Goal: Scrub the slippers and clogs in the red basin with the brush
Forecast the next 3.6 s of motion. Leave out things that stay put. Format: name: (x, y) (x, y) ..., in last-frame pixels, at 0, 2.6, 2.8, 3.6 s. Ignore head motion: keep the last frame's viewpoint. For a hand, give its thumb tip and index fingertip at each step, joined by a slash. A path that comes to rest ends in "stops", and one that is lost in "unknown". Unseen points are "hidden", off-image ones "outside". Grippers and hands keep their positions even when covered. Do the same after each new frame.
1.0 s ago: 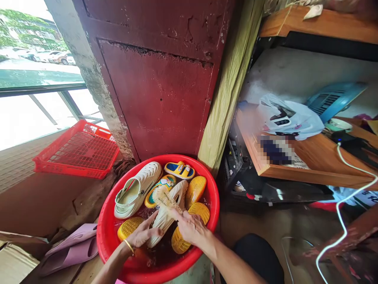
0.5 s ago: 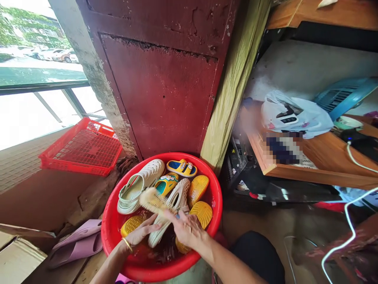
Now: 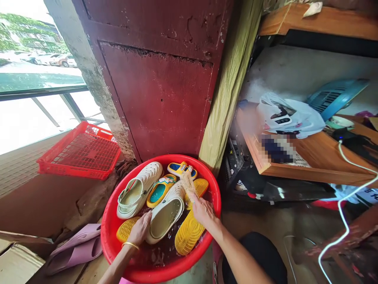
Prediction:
scrub brush with blue handle: (190, 188) (178, 193) (159, 217) (180, 184)
off-white clog: (167, 213) (169, 231) stops
yellow dinosaur clog: (126, 230) (166, 207) (164, 206) (163, 200)
left hand: (149, 214)/(154, 215) (162, 204)/(161, 201) (153, 206)/(157, 204) (161, 210)/(153, 197)
right hand: (194, 207)/(190, 194) (186, 215)/(182, 200) (177, 236)/(166, 219) (187, 204)/(185, 190)

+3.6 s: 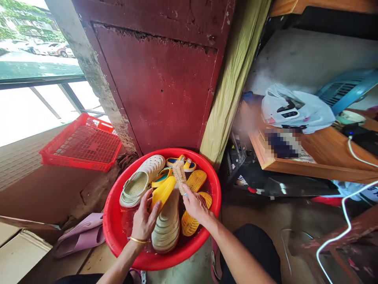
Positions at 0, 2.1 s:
scrub brush with blue handle: (180, 178) (183, 193)
yellow dinosaur clog: (163, 193) (162, 211)
left hand: (161, 203)/(154, 190) (170, 225)/(172, 211)
right hand: (188, 198)/(185, 184) (189, 211)/(182, 199)

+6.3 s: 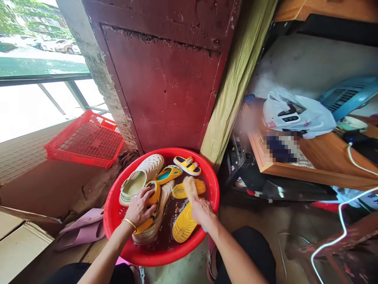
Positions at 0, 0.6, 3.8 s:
yellow dinosaur clog: (148, 207) (154, 206) (141, 208)
left hand: (154, 204)/(155, 194) (163, 205)/(163, 189) unknown

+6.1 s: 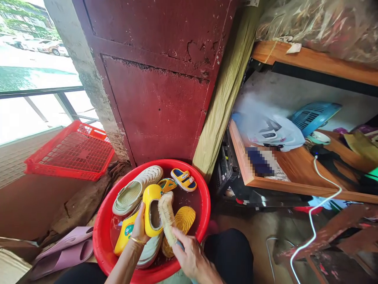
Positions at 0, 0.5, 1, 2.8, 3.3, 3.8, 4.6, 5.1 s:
scrub brush with blue handle: (168, 221) (177, 235) (178, 232) hidden hidden hidden (202, 212) (201, 213)
yellow dinosaur clog: (153, 209) (160, 209) (166, 208) (163, 201) (175, 203) (150, 213) (142, 215) (142, 215)
yellow slipper with teal insole: (180, 227) (180, 227) (180, 227) (180, 227) (180, 227) (180, 227) (187, 218) (182, 223)
right hand: (175, 249)/(170, 231) (171, 229)/(166, 223) (172, 224)/(166, 218) unknown

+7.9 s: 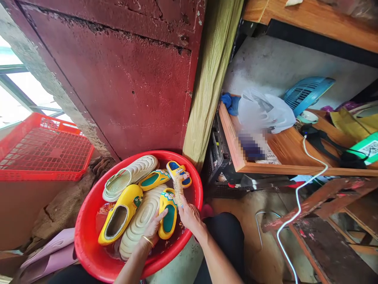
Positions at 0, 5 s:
yellow slipper with teal insole: (168, 213) (141, 216)
left hand: (168, 208)/(169, 206) (150, 223)/(149, 218)

